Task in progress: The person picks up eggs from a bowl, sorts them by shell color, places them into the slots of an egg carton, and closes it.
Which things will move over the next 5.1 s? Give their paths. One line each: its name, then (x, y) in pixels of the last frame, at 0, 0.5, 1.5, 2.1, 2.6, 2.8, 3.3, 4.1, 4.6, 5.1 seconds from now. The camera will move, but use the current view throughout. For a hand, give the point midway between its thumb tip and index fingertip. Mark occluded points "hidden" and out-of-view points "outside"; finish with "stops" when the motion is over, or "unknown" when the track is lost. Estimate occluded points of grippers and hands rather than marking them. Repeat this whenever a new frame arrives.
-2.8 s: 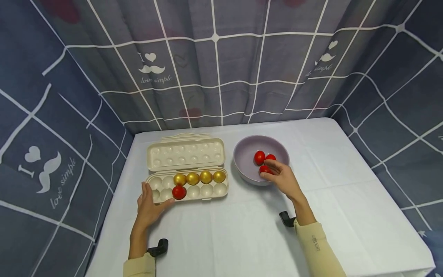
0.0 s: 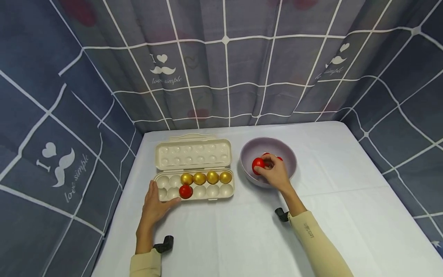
red egg: (258, 165) (251, 166) (200, 188) stops
right hand: (257, 165) (250, 167) (194, 189) (191, 190) (193, 188) (194, 185) (219, 168) (266, 155) (263, 153) (257, 156)

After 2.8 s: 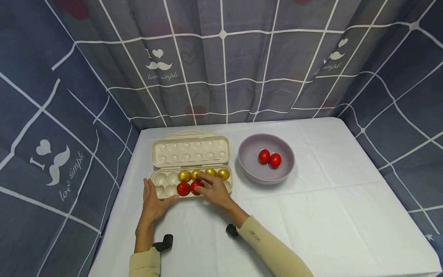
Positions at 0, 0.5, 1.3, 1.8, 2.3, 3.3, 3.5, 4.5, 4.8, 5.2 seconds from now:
red egg: (264, 156) (264, 156) (265, 155) (265, 154) (257, 157) (251, 167) (251, 167) (255, 157) (253, 159) (220, 177)
right hand: (192, 183) (217, 165) (264, 151) (261, 150) (255, 153) (248, 168) (247, 169) (255, 155) (251, 158) (217, 177)

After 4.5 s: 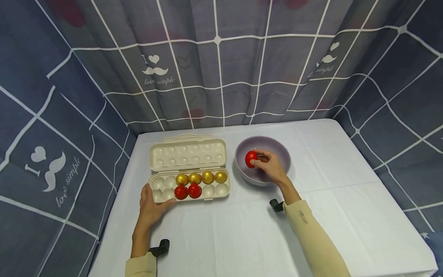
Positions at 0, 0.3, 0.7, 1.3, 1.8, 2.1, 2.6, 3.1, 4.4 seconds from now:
red egg: (251, 158) (249, 161) (216, 179) (208, 189) stops
right hand: (251, 157) (248, 160) (214, 179) (203, 192) (203, 191) (203, 191) (208, 186) (238, 169) (262, 160)

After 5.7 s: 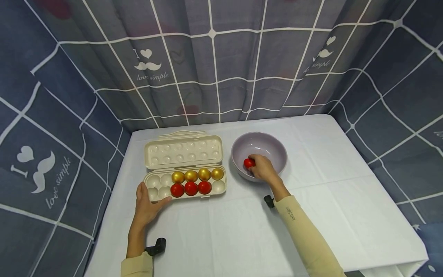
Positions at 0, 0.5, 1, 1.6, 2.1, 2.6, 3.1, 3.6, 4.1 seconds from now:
red egg: (249, 163) (251, 157) (251, 155) (242, 161) (220, 181) (218, 184) stops
right hand: (248, 163) (249, 159) (249, 156) (241, 161) (218, 182) (214, 186) (214, 186) (211, 180) (202, 150)

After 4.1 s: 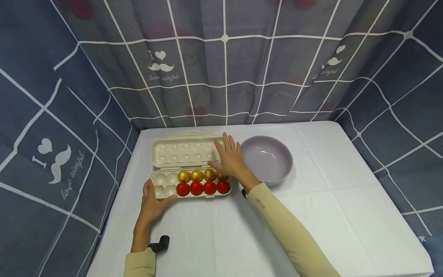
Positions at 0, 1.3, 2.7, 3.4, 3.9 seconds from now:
cream plastic egg carton: (191, 166) (189, 175) (191, 186) stops
left hand: (158, 188) (158, 189) (174, 193) stops
right hand: (209, 151) (211, 162) (208, 193) stops

